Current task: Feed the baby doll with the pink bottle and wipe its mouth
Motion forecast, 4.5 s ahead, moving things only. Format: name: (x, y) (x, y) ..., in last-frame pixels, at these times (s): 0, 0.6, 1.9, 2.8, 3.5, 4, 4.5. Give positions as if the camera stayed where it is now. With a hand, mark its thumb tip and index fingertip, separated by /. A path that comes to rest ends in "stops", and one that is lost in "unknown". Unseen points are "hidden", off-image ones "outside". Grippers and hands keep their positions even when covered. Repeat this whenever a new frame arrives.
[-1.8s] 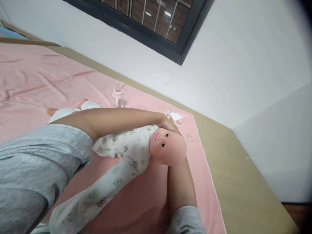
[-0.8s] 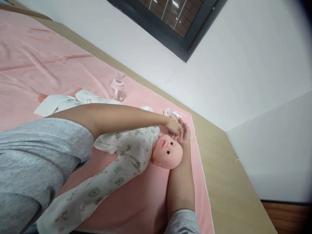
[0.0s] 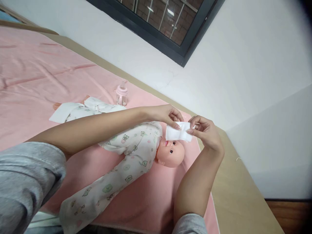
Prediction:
white wipe: (178, 131) (171, 127) (162, 144) (162, 142) (163, 140) (164, 139) (166, 140)
left hand: (180, 130)/(183, 126) (171, 127)/(168, 124) (162, 142)/(164, 144) (162, 139)/(162, 142) (162, 137)/(161, 140) (161, 134)/(164, 139) (163, 134)/(168, 141)
right hand: (187, 132)/(192, 128) (176, 121)/(176, 112) (180, 126)/(178, 123) stops

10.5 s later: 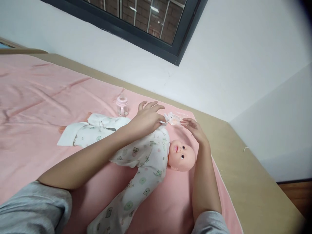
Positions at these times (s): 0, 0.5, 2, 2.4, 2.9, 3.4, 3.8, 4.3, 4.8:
white wipe: (166, 120) (163, 119) (178, 118) stops
pink baby bottle: (122, 105) (122, 105) (122, 105) (122, 105) (123, 106) (123, 105) (127, 93) (160, 109) (169, 121)
clear bottle cap: hidden hidden hidden (195, 136) (196, 137) (195, 136) (197, 136) (207, 117) (183, 116)
left hand: (160, 121)/(165, 124) (153, 118)/(159, 123) (118, 99)/(117, 90) (117, 110)/(121, 98) (124, 110)/(126, 101) (123, 109)/(125, 102) (128, 99)/(129, 86) (157, 118)/(161, 98) (164, 130)/(172, 107)
right hand: (184, 124)/(183, 120) (167, 129)/(158, 126) (198, 128)/(195, 125) (191, 135)/(199, 132) (190, 137)/(199, 132) (191, 137)/(199, 132) (191, 136)/(201, 133) (203, 120)/(212, 112) (174, 127)/(192, 101)

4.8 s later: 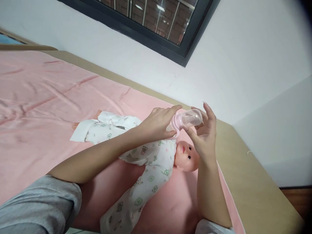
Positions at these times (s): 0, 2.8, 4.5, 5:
pink baby bottle: (178, 122) (201, 133) stops
clear bottle cap: (194, 118) (209, 128) stops
right hand: (185, 128)/(203, 104) (209, 134)/(217, 132) (211, 135)/(216, 134) (214, 136)/(217, 136)

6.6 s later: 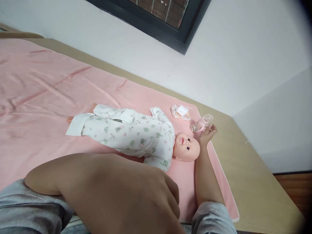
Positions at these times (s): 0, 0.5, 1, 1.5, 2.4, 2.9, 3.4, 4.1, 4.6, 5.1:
pink baby bottle: (200, 124) (200, 124) (201, 123) (206, 119) (182, 117) (176, 119) (146, 90) (127, 95) stops
clear bottle cap: (208, 119) (207, 119) (207, 118) (214, 114) (203, 105) (194, 117) (197, 125) (199, 130) stops
right hand: (211, 126)/(212, 125) (207, 125)/(209, 123) (198, 123)/(208, 121) (203, 119)/(214, 117) (178, 123)/(188, 106) (184, 121)/(195, 105) unknown

